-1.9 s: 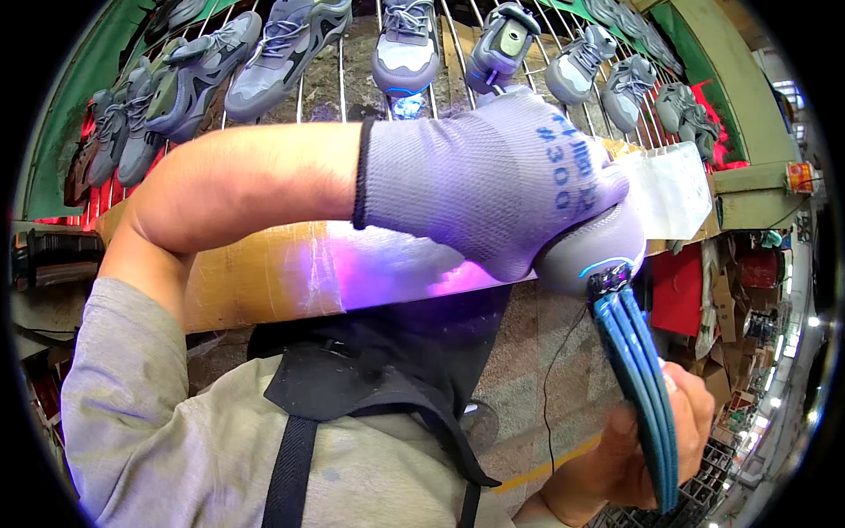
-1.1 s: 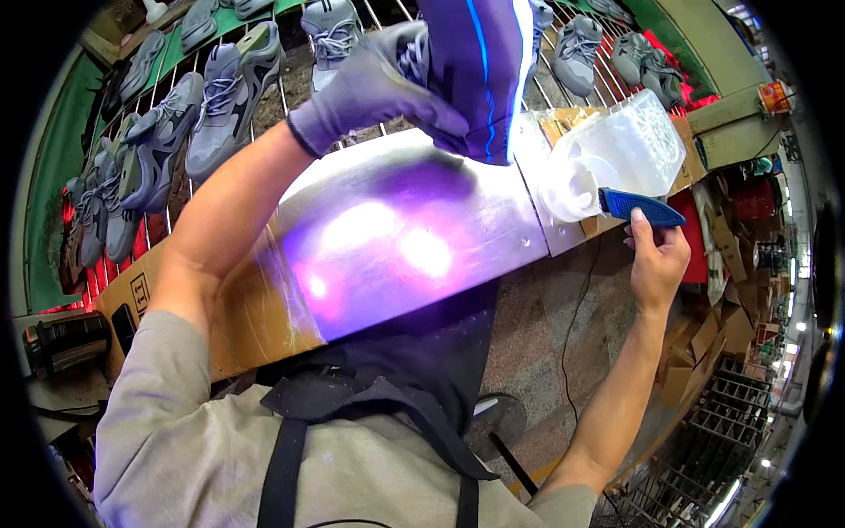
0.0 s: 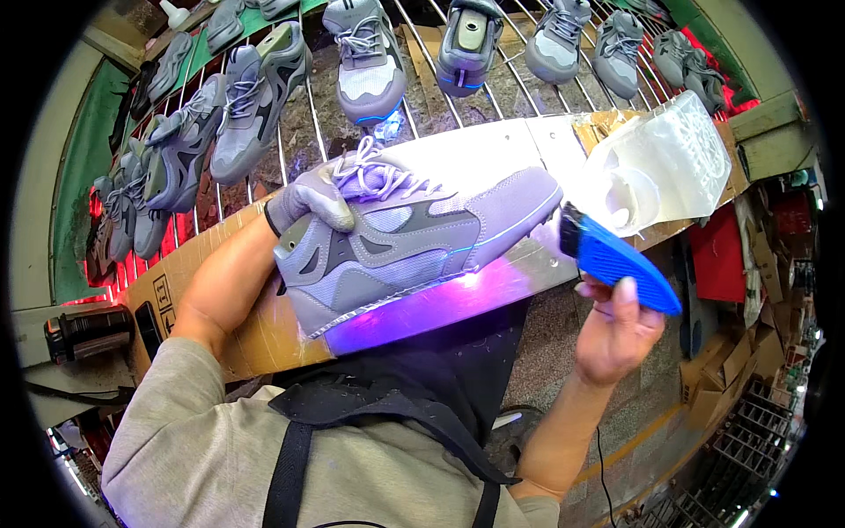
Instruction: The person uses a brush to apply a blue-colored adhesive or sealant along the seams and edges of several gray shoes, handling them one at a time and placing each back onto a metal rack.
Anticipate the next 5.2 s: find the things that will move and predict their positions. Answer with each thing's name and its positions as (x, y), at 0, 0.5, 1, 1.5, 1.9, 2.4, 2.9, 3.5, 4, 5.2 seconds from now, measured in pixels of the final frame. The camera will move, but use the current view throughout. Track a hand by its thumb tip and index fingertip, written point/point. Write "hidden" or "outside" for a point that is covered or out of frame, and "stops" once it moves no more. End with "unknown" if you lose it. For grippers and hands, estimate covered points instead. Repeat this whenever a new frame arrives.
blue-handled brush: (618, 260) (607, 275) (539, 313) (510, 326) (491, 337) (438, 361) (458, 355) (465, 384) (488, 404) (537, 426)
gray sneaker: (412, 244) (407, 251) (403, 253) (396, 254) (394, 259) (386, 261) (389, 251) (383, 259) (381, 265) (462, 210)
left hand: (337, 232)/(415, 173) (324, 237)/(403, 181) (352, 216)/(416, 172) (365, 216)/(415, 174) (357, 215)/(408, 177) (352, 224)/(393, 193) (362, 193)/(398, 190) (360, 228)/(393, 208) (394, 166)/(443, 169) (422, 77)/(481, 96)
right hand: (629, 285)/(621, 256) (610, 297)/(615, 267) (523, 336)/(558, 310) (496, 335)/(521, 313) (476, 345)/(499, 326) (429, 366)/(448, 349) (451, 375)/(464, 353) (445, 402)/(475, 378) (465, 421)/(496, 396) (555, 426)/(549, 435)

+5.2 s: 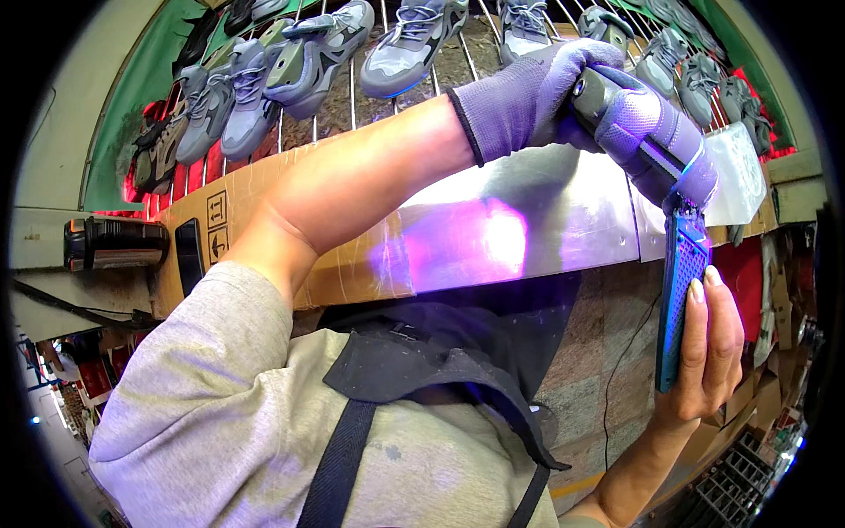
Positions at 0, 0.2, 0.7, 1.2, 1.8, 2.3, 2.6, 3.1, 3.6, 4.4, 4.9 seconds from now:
blue-handled brush: (683, 290) (672, 287) (672, 226) (693, 327) (744, 304) (722, 314) (742, 296) (717, 299) (720, 252) (708, 218) (676, 236)
gray sneaker: (647, 139) (642, 132) (523, 175) (611, 102) (747, 110) (740, 116) (740, 116) (740, 116) (740, 116) hidden hidden
gray sneaker: (605, 29) (605, 29) (605, 29) (605, 29) (605, 29) (605, 29) (605, 29) (614, 39) (460, 84) (500, 164) (457, 175)
left hand: (620, 62)/(641, 86) (606, 53)/(632, 78) (507, 121)/(547, 116) (591, 43)/(614, 51) (737, 74)/(736, 70) (736, 113)/(728, 100) (682, 48)/(673, 43) (621, 41)/(614, 48) (413, 17)/(435, 11) (473, 227)/(517, 164) (408, 203)/(424, 154)
right hand: (687, 300)/(700, 281) (681, 294)/(689, 274) (668, 229)/(668, 216) (691, 347)/(691, 327) (747, 319)/(746, 314) (719, 323)/(725, 322) (749, 313)/(743, 297) (722, 327)/(716, 300) (722, 253)/(717, 248) (711, 218)/(704, 223) (691, 245)/(680, 236)

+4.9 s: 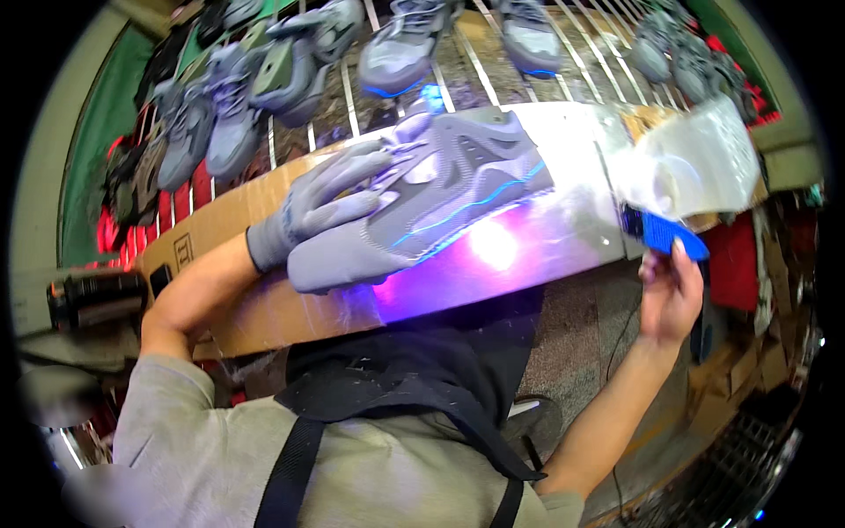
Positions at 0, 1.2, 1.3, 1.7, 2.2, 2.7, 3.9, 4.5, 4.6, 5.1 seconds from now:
blue-handled brush: (665, 234) (544, 245) (547, 243) (568, 222) (590, 246) (568, 258) (539, 304) (509, 336) (533, 324) (569, 367)
gray sneaker: (422, 201) (418, 213) (422, 211) (402, 207) (405, 220) (405, 220) (433, 212) (432, 215) (434, 216) (461, 254)
left hand: (375, 236)/(381, 188) (362, 237)/(373, 212) (361, 239)/(371, 214) (348, 226)/(354, 175) (316, 238)/(337, 175) (323, 241)/(344, 175) (382, 229)/(412, 200) (388, 238)/(409, 204) (391, 241)/(409, 204) (447, 302)/(495, 209)
right hand: (682, 243)/(670, 233) (550, 272)/(566, 255) (555, 270)/(572, 253) (578, 256)/(576, 240) (587, 271)/(591, 252) (560, 276)/(576, 254) (532, 318)/(536, 294) (508, 344)/(523, 319) (525, 335)/(539, 310) (572, 398)/(585, 353)

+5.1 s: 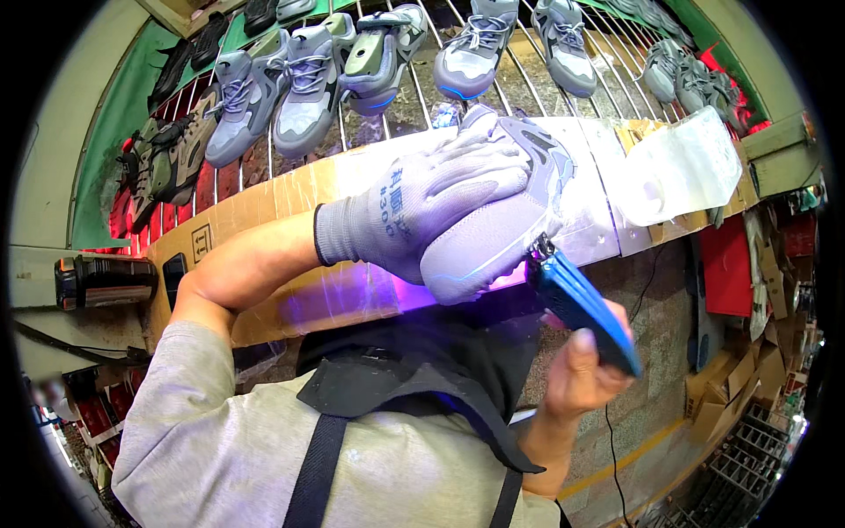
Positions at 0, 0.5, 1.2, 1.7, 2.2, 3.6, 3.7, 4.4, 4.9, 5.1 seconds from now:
blue-handled brush: (584, 304) (621, 312) (618, 412) (683, 390) (694, 220) (644, 245) (639, 255) (579, 305) (581, 295) (555, 307)
gray sneaker: (502, 211) (510, 218) (588, 248) (661, 213) (525, 84) (456, 231) (455, 231) (437, 225) (431, 231) (429, 233)
left hand: (486, 256)/(528, 177) (496, 261)/(559, 189) (530, 253)/(594, 203) (576, 230)/(657, 169) (441, 60)/(475, 20) (383, 202)/(443, 158) (382, 202)/(444, 158) (404, 191)/(458, 159) (408, 194)/(453, 168) (406, 198)/(451, 170)
right hand: (589, 327)/(595, 294) (625, 350)/(628, 309) (618, 450)/(648, 402) (688, 401)/(716, 359) (690, 223)/(690, 223) (650, 268)/(645, 246) (645, 281)/(643, 256) (576, 320)/(597, 297) (558, 306)/(583, 287) (538, 313)/(563, 291)

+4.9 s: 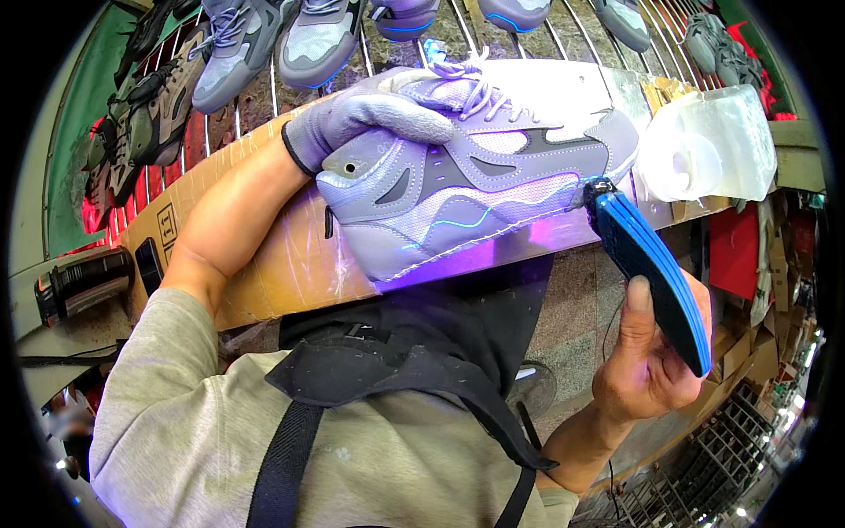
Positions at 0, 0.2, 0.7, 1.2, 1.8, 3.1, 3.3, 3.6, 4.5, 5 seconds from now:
blue-handled brush: (650, 273) (625, 286) (549, 312) (527, 326) (593, 315) (630, 328) (640, 358) (641, 380) (651, 350) (684, 394)
gray sneaker: (469, 178) (465, 181) (460, 184) (449, 183) (469, 182) (503, 172) (513, 165) (540, 148) (616, 80) (615, 85)
left hand: (444, 132)/(493, 105) (442, 136)/(491, 108) (438, 136)/(485, 98) (432, 135)/(472, 118) (455, 86)/(505, 79) (499, 51)/(541, 51) (518, 37)/(557, 42) outside/(601, 43) outside outside
right hand: (624, 282)/(652, 264) (606, 289)/(637, 268) (533, 314)/(562, 290) (542, 331)/(550, 294) (576, 335)/(601, 305) (612, 349)/(638, 317) (612, 373)/(650, 341) (628, 399)/(667, 357) (659, 358)/(679, 353) (680, 391)/(713, 388)

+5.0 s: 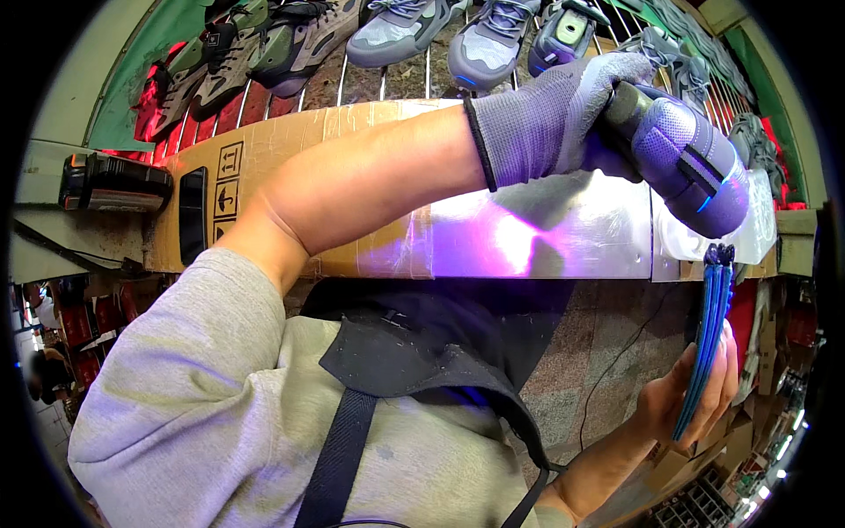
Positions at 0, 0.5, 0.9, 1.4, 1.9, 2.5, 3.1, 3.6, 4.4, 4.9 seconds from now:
blue-handled brush: (706, 341) (665, 294) (618, 271) (641, 307) (702, 335) (690, 335) (664, 310) (679, 310) (706, 311) (718, 268)
gray sneaker: (684, 158) (672, 144) (559, 171) (592, 135) (742, 116) (734, 133) stops
gray sneaker: (565, 34) (565, 34) (565, 34) (565, 34) (565, 34) (565, 34) (570, 41) (362, 166) (482, 98) (506, 182)
left hand: (652, 69)/(666, 104) (639, 123)/(648, 82) (544, 127)/(572, 123) (566, 81)/(591, 66) (755, 106)/(739, 87) (716, 61)/(703, 48) (597, 36)/(592, 18) (404, 144)/(385, 139) (485, 156)/(525, 51) (510, 207)/(566, 172)
right hand: (703, 342)/(724, 332) (675, 306)/(688, 288) (645, 289)/(655, 270) (636, 326)/(642, 304) (707, 349)/(702, 329) (693, 350)/(691, 335) (676, 339)/(665, 322) (702, 266)/(703, 239) (710, 329)/(707, 311) (713, 267)/(713, 270)

